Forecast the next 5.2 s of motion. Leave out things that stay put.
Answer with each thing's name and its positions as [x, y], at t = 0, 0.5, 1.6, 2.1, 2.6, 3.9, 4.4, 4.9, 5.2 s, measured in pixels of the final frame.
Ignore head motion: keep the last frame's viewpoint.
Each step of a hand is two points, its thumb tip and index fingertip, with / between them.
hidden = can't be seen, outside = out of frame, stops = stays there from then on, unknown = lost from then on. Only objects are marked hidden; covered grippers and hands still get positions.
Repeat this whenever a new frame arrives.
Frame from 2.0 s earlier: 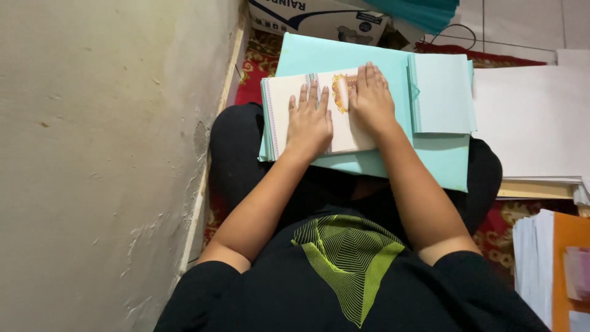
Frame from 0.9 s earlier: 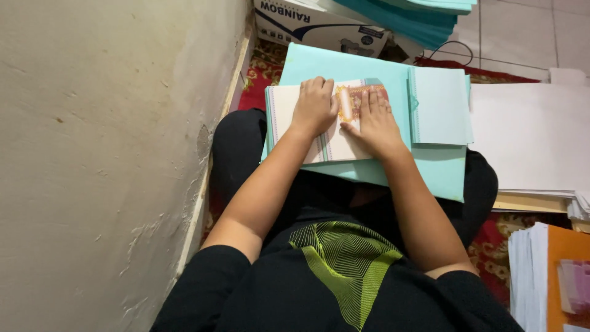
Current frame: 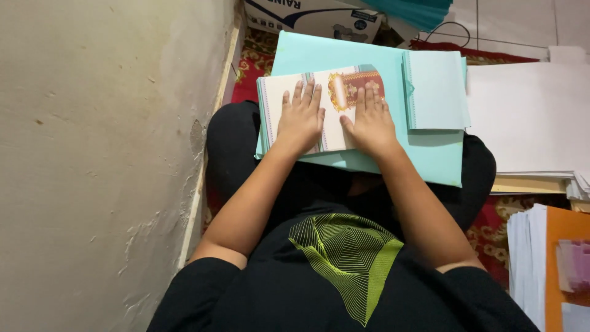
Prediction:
stack of cream and teal patterned cards: [322, 112] [323, 115] [334, 101] [333, 100] [334, 105] [321, 114] stops
left hand: [323, 108]/[320, 87] [274, 102]/[261, 104] [280, 102]/[274, 73] [277, 102]/[266, 80] [278, 113]/[266, 101] [317, 124]/[317, 101] stops
right hand: [341, 116]/[361, 91] [349, 120]/[374, 97] [387, 107]/[428, 72] [339, 102]/[344, 61] [390, 111]/[398, 93] [360, 105]/[372, 93] [347, 108]/[351, 84] [343, 99]/[354, 76] [343, 117]/[355, 92]

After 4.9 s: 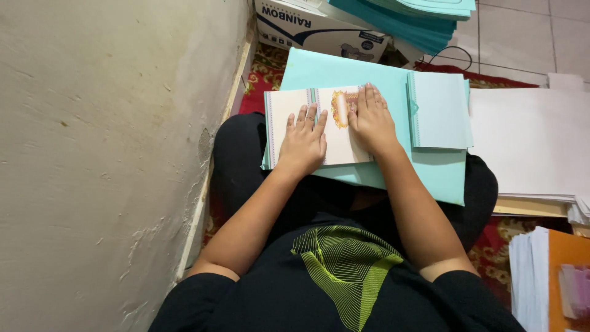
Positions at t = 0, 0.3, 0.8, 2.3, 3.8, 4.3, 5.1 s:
cream and teal folding invitation card: [441, 110] [441, 110] [441, 110] [436, 107] [325, 120] [321, 123] [322, 124]
left hand: [324, 136]/[326, 112] [324, 135]/[326, 111] [328, 117]/[322, 96] [337, 139]/[338, 112] [298, 136]/[277, 114] stops
right hand: [350, 112]/[362, 90] [349, 130]/[362, 106] [349, 131]/[362, 106] [437, 122]/[434, 124] [375, 133]/[382, 111] [370, 135]/[376, 113] [369, 137]/[376, 114]

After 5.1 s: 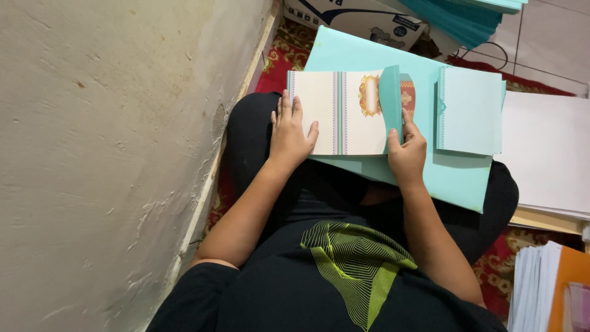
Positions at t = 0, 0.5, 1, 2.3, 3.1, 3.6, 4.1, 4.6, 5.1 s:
left hand: [316, 125]/[297, 100] [318, 125]/[297, 100] [318, 126]/[297, 99] [365, 115]/[350, 86] [363, 113]/[348, 84] [365, 115]/[348, 84] [360, 131]/[353, 104] [361, 94]/[354, 69] [360, 117]/[357, 91]
right hand: [394, 131]/[405, 108] [394, 143]/[416, 106] [350, 128]/[349, 120] [374, 99]/[389, 77] [369, 113]/[382, 90] [366, 101]/[381, 78] [368, 118]/[382, 92] [371, 114]/[385, 90] [373, 119]/[384, 94]

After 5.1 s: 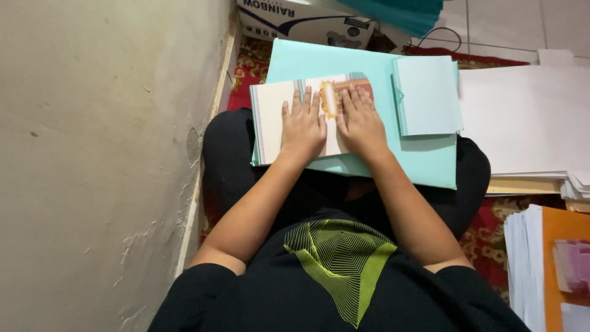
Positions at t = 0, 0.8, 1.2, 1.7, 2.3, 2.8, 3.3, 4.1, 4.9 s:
cream and teal folding invitation card: [429, 95] [428, 93] [427, 91] [413, 56] [309, 114] [309, 115] [308, 117] [314, 116] [314, 116]
left hand: [324, 117]/[317, 94] [315, 119]/[317, 96] [312, 121]/[317, 97] [325, 106]/[311, 82] [281, 135]/[261, 111] [282, 130]/[262, 110] [283, 131]/[261, 113] [285, 130]/[265, 111] [313, 113]/[312, 90]
right hand: [338, 118]/[345, 92] [406, 108]/[420, 111] [425, 103]/[429, 111] [478, 82]/[477, 89] [365, 115]/[363, 121] [363, 117]/[360, 122] [356, 131]/[367, 104] [330, 123]/[348, 95] [337, 124]/[353, 98]

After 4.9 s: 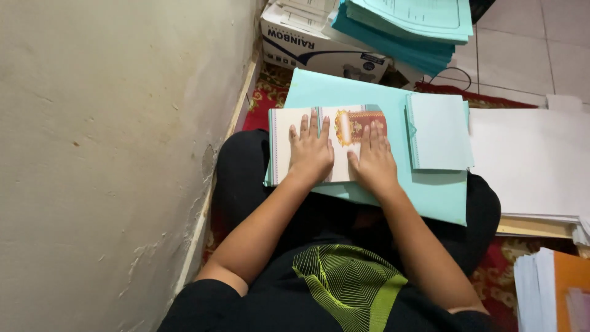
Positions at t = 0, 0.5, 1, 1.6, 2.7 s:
left hand: [327, 141]/[328, 119] [328, 140]/[327, 117] [330, 139]/[322, 117] [331, 129]/[322, 110] [335, 122]/[321, 104]
right hand: [349, 152]/[366, 129] [354, 165]/[370, 140] [347, 131]/[363, 111] [345, 133]/[363, 112] [352, 152]/[367, 127]

